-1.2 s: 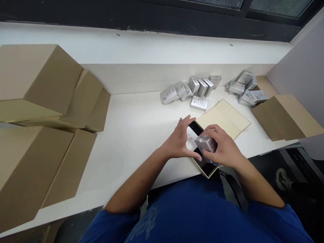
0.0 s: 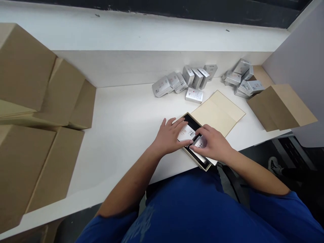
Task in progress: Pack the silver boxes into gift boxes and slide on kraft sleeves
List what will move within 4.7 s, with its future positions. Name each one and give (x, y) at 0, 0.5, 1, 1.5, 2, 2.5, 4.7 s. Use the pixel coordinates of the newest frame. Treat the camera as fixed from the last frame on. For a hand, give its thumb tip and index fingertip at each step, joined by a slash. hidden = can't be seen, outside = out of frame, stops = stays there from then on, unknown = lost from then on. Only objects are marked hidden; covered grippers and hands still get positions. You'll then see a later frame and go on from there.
kraft gift box with black lining: (205, 132) (205, 132) (205, 132) (205, 132) (205, 135) (212, 130) hidden
small silver box: (200, 146) (199, 152) (199, 153) (203, 153) (203, 153) (203, 153) hidden
left hand: (192, 143)/(187, 124) (187, 133)/(186, 124) (187, 134)/(186, 124) (189, 144)/(188, 126) (189, 143)/(186, 129) (180, 155)/(171, 118) unknown
right hand: (190, 147)/(194, 139) (190, 141)/(195, 141) (189, 155)/(191, 147) (220, 127)/(216, 119) (229, 111)/(235, 108) (258, 105)/(258, 109) (142, 165)/(123, 119)

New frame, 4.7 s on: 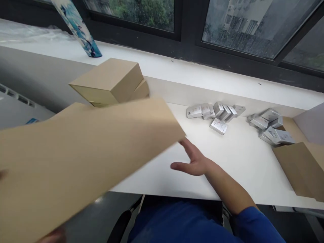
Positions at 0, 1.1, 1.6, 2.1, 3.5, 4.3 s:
kraft gift box with black lining: (309, 169) (309, 169) (307, 176) (196, 160) (192, 153) (194, 157)
right hand: (170, 170)/(170, 129) outside (311, 194)/(322, 172) (216, 165)/(207, 145) (197, 165)/(213, 137) (203, 161)/(209, 137)

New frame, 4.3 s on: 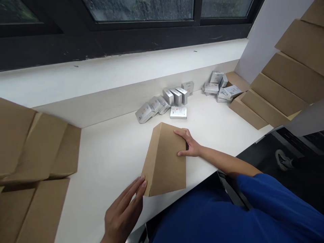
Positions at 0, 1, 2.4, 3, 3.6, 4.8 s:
kraft gift box with black lining: (166, 159) (177, 161) (181, 159) stops
pair of small silver boxes: (147, 111) (147, 111) (149, 110) (153, 110) (168, 175) (181, 177)
left hand: (137, 188)/(146, 182) (186, 206)/(193, 175) (156, 117)/(144, 107) (152, 122)/(150, 107) (154, 180)/(171, 166) (183, 180)/(174, 170)
right hand: (176, 158)/(172, 131) (195, 120)/(182, 127) (216, 112)/(214, 114) (215, 113)/(214, 114) (214, 115)/(214, 115) (212, 118)/(212, 116)

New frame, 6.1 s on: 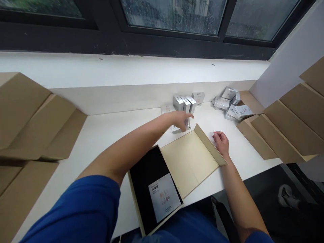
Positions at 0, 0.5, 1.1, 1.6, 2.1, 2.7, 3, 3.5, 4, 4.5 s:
kraft gift box with black lining: (171, 175) (171, 175) (171, 175) (171, 175) (171, 175) (171, 175) (171, 175) (169, 167) stops
small silver box: (181, 126) (175, 117) (167, 107) (171, 109) (164, 110) (137, 162) (148, 167) (151, 153) stops
small silver box: (167, 109) (167, 109) (167, 109) (167, 109) (168, 115) (146, 177) (151, 181) (153, 163) stops

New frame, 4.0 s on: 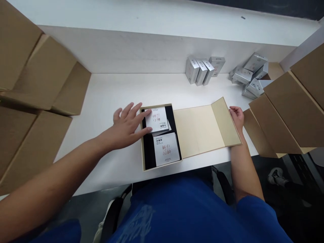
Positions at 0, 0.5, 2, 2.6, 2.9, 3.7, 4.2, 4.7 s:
small silver box: (157, 119) (158, 118) (167, 117) (167, 117) (167, 117) (167, 117) (167, 117) (162, 119)
left hand: (149, 126)/(149, 111) (155, 135)/(152, 106) (156, 133)/(153, 126) (155, 127)/(155, 118) (159, 137)/(156, 129) (177, 146)/(164, 143) (170, 142)/(166, 132) (140, 140)/(138, 124)

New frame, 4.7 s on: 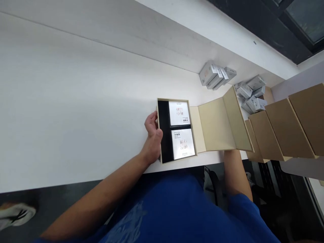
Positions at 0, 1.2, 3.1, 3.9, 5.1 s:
kraft gift box with black lining: (193, 128) (131, 123) (99, 90) stops
small silver box: (208, 74) (208, 74) hidden (191, 109) (187, 108)
small silver box: (215, 77) (215, 77) hidden (206, 105) (215, 116)
small silver box: (222, 79) (222, 79) (195, 89) stops
left hand: (160, 129)/(154, 113) (153, 163)/(114, 118) unknown
right hand: (238, 120)/(217, 117) (165, 144)/(160, 111) (196, 99)/(196, 94) (220, 96)/(204, 93) outside

